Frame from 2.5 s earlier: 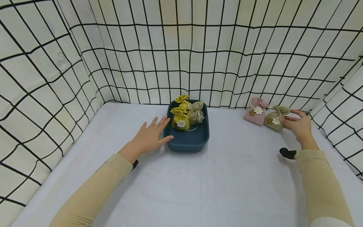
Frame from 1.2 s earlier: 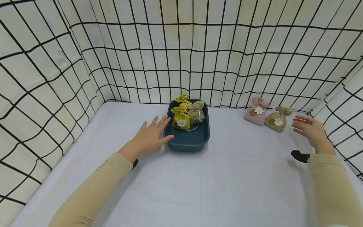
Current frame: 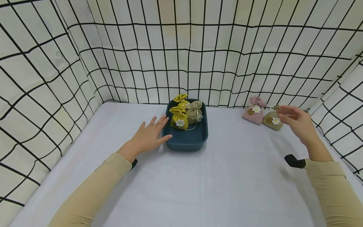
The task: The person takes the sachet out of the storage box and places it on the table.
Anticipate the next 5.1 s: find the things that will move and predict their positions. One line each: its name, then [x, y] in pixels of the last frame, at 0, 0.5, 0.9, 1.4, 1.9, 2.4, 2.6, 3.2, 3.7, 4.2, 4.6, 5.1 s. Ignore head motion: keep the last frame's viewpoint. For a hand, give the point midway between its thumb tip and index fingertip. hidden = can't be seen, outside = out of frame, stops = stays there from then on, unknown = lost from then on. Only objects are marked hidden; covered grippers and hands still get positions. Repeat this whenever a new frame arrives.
right hand: [270, 112] [256, 111] [239, 113] [221, 117] [204, 116] [191, 117] [186, 117] [181, 115] [178, 117] [176, 119] [175, 120] [172, 122]

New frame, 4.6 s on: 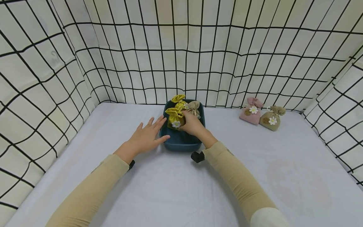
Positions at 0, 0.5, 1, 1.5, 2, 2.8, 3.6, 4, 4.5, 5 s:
yellow sachet with white flower: [176, 120] [175, 121] [174, 121] [174, 120] [176, 119] [181, 118] [190, 118] [198, 118] [211, 119] [222, 119]
right hand: [172, 120] [170, 122] [169, 122] [170, 120] [172, 118] [180, 116] [190, 116] [197, 116] [210, 117] [221, 118]

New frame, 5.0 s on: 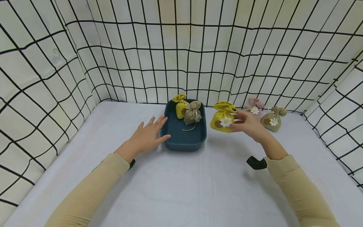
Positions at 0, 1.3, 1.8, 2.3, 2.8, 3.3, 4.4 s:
yellow sachet with white flower: [223, 119] [253, 118] [264, 118] [274, 118] [282, 119] [290, 120] [297, 126]
right hand: [222, 118] [250, 118] [259, 117] [270, 116] [278, 117] [285, 118] [293, 125]

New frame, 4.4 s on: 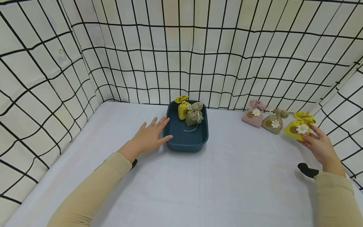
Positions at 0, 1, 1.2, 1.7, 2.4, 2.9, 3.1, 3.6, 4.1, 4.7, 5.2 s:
right hand: [295, 127] [294, 129] [295, 130] [297, 130] [304, 124] [294, 115] [292, 113] [276, 110] [256, 105] [233, 106] [212, 109]

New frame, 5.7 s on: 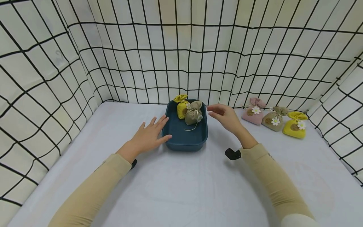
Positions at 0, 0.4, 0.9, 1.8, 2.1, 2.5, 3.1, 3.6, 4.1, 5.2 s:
right hand: [201, 111] [198, 109] [194, 106] [188, 111] [187, 112] [186, 114] [185, 115] [184, 114] [183, 112] [191, 109]

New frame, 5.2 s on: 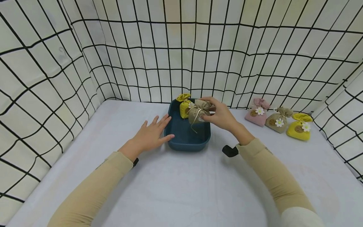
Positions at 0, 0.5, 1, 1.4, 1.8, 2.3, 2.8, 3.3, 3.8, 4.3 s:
beige sachet with loose drawstring: [199, 113] [202, 115] [210, 118] [218, 120] [227, 122] [237, 123] [247, 123] [254, 124] [260, 125] [266, 127]
right hand: [193, 108] [198, 111] [206, 113] [215, 115] [224, 117] [234, 119] [244, 118] [253, 118] [257, 119] [263, 119]

